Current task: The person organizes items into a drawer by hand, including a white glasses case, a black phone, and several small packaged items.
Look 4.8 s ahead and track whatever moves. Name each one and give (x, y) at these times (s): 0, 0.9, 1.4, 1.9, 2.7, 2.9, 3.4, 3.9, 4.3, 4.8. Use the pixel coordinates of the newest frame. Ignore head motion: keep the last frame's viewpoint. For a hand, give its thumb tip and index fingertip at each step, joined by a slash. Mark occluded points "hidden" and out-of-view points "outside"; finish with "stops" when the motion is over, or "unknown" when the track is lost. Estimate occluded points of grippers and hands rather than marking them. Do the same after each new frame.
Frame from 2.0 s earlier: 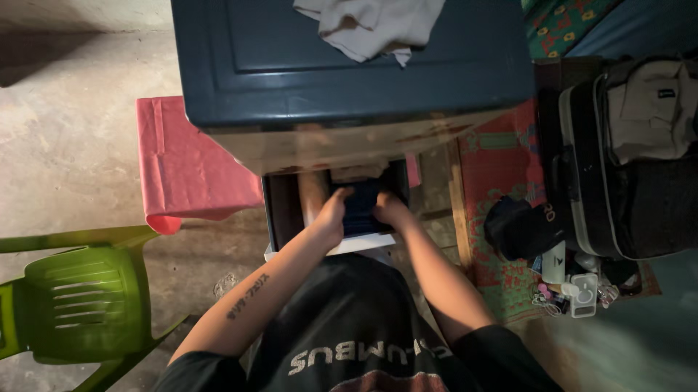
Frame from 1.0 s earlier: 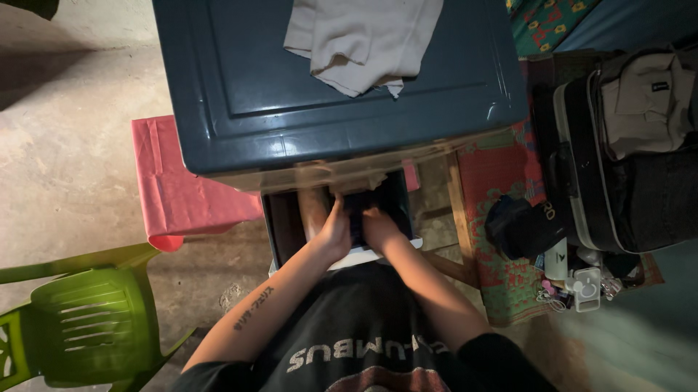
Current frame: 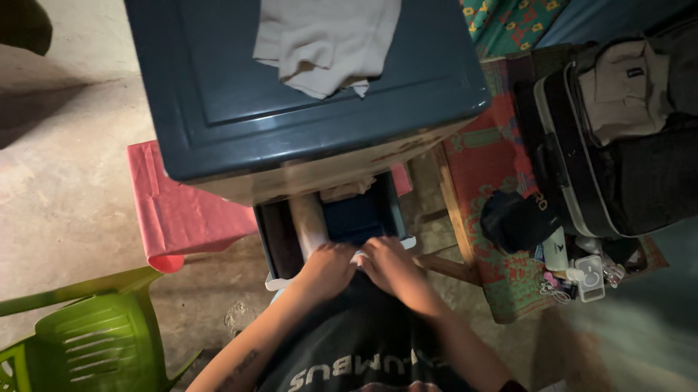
black underwear with gold lettering: (522, 220) (522, 220) (522, 220) (506, 226) (513, 229) (531, 228) (537, 243) (505, 241) (443, 234) (373, 208)
left hand: (354, 267)/(355, 253) (451, 267)/(455, 250) (483, 235)/(475, 209) (491, 230)/(476, 219) (478, 230)/(460, 208) (498, 209)/(496, 229) (494, 230)/(500, 234) (491, 236)/(493, 235) (415, 240)/(403, 227) (364, 219)/(341, 190)
right hand: (359, 259)/(363, 256) (443, 258)/(441, 237) (499, 252)/(513, 246) (490, 246)/(482, 247) (523, 232)/(519, 228) (524, 245)/(530, 235) (535, 265)/(530, 253) (524, 246)/(499, 240) (461, 235)/(448, 222) (386, 208)/(387, 192)

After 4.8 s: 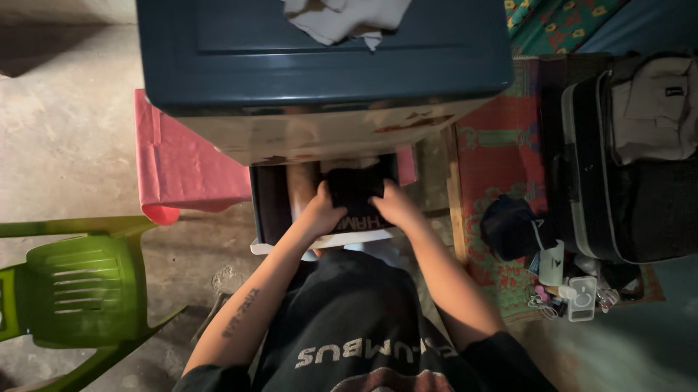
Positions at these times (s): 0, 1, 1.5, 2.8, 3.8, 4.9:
black underwear with white stripe: (516, 228) (516, 228) (516, 228) (516, 228) (526, 224) (578, 245)
left hand: (345, 208)/(325, 176) (334, 210)/(339, 195) (332, 217)/(337, 202) (379, 225)/(374, 222) (512, 244)/(522, 215) (557, 248)/(557, 236)
right hand: (371, 199)/(374, 183) (365, 203)/(355, 184) (362, 200)/(352, 178) (383, 222)/(380, 211) (525, 238)/(524, 235) (573, 256)/(575, 246)

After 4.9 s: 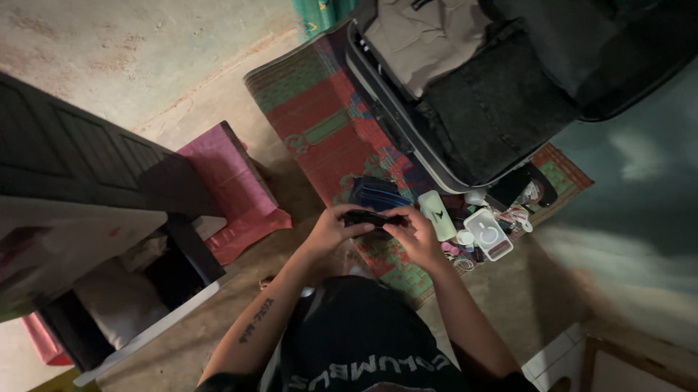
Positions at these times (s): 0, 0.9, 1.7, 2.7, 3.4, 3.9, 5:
black underwear with white stripe: (373, 219) (272, 283) (193, 281) (192, 276) (179, 279) (148, 277) (148, 277)
navy underwear with blue waistband: (377, 194) (377, 194) (377, 194) (377, 194) (377, 194) (377, 194) (353, 214)
left hand: (369, 229)/(372, 213) (245, 291)/(257, 269) (167, 285)/(169, 269) (179, 296)/(179, 286) (181, 302)/(175, 298) (173, 292)/(168, 280) (357, 248)/(356, 227)
right hand: (387, 227)/(387, 216) (292, 270)/(282, 248) (203, 282)/(199, 275) (199, 262)/(184, 248) (186, 284)/(189, 271) (158, 294)/(162, 276) (373, 212)/(382, 202)

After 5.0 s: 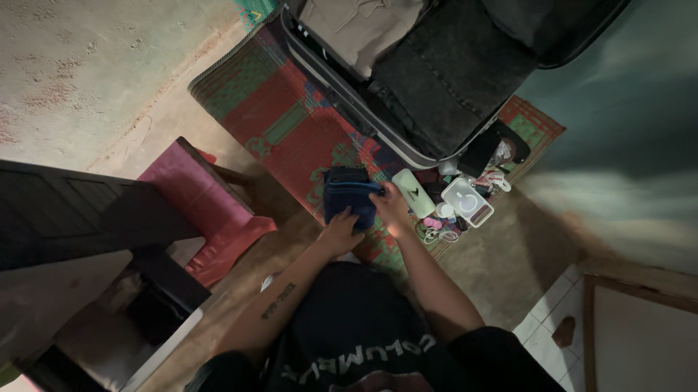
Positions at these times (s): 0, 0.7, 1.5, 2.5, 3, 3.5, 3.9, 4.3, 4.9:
navy underwear with blue waistband: (351, 203) (350, 221) (332, 219) (185, 304) (186, 298) (185, 306) (191, 301) (192, 301) (182, 299)
left hand: (362, 236)/(357, 214) (348, 213)/(356, 219) (312, 231)/(315, 220) (194, 320)/(180, 310) (187, 314)/(164, 298) (187, 316)/(187, 303) (190, 319)/(185, 299) (195, 314)/(192, 299) (191, 319)/(193, 304)
right hand: (371, 197)/(378, 185) (364, 238)/(359, 223) (379, 219)/(360, 224) (211, 299)/(205, 253) (217, 284)/(193, 254) (207, 293)/(180, 287) (215, 285)/(191, 278) stops

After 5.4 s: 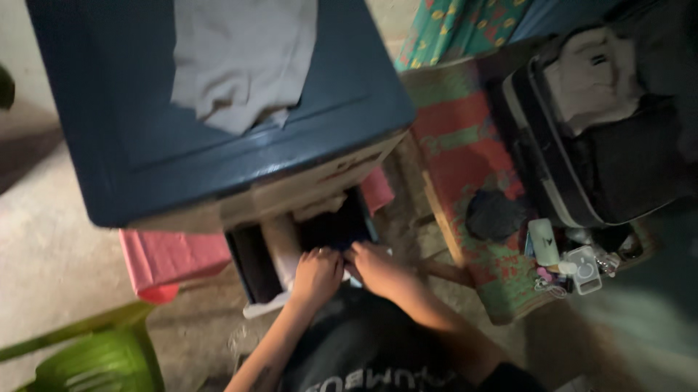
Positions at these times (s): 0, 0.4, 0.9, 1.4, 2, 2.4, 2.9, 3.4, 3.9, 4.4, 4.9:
folded dark gray underwear: (496, 215) (496, 215) (496, 215) (496, 215) (493, 219) (491, 247) (491, 243) (506, 236) (515, 233) (468, 231) (367, 222)
left hand: (341, 261)/(336, 263) (377, 265)/(373, 262) (459, 265)/(461, 259) (483, 256)/(482, 236) (480, 244)/(464, 236) (468, 230)/(468, 238) (483, 236)/(481, 230) (499, 241)/(485, 227) (500, 246)/(486, 232) (467, 258)/(443, 222) (357, 236)/(342, 224)
right hand: (346, 267)/(352, 261) (383, 270)/(383, 265) (450, 267)/(449, 264) (491, 236)/(513, 224) (501, 233)/(508, 227) (477, 270)/(479, 263) (506, 237)/(484, 233) (512, 238)/(503, 226) (522, 233)/(518, 220) (488, 240)/(497, 203) (382, 224)/(385, 186)

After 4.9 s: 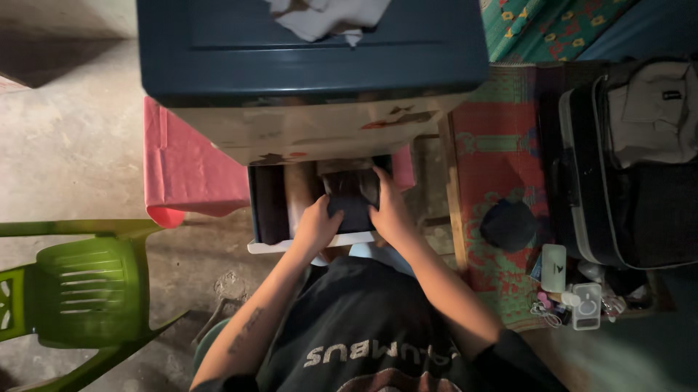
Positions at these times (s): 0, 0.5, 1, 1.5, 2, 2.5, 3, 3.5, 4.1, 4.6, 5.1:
folded dark gray underwear: (352, 200) (337, 195) (333, 192) (333, 195) (336, 197) (332, 193) (350, 190) stops
folded charcoal underwear: (509, 225) (509, 225) (509, 225) (509, 225) (509, 225) (509, 225) (509, 225) (509, 225) (509, 225) (503, 213) (528, 225)
left hand: (341, 213)/(328, 199) (340, 218)/(325, 206) (334, 240)/(337, 221) (337, 242)/(335, 233) (337, 243)/(335, 236) (338, 243)/(335, 229) (362, 236)/(357, 217) (434, 238)/(437, 227) (462, 248)/(475, 231) (457, 252)/(468, 230) (473, 210)/(476, 224)
right hand: (368, 205)/(376, 166) (369, 206)/(355, 178) (356, 214)/(347, 187) (355, 208)/(335, 184) (357, 209)/(334, 186) (352, 215)/(342, 184) (353, 216)/(344, 197) (432, 228)/(430, 212) (483, 232)/(487, 227) (481, 212)/(488, 206) (492, 236)/(499, 224)

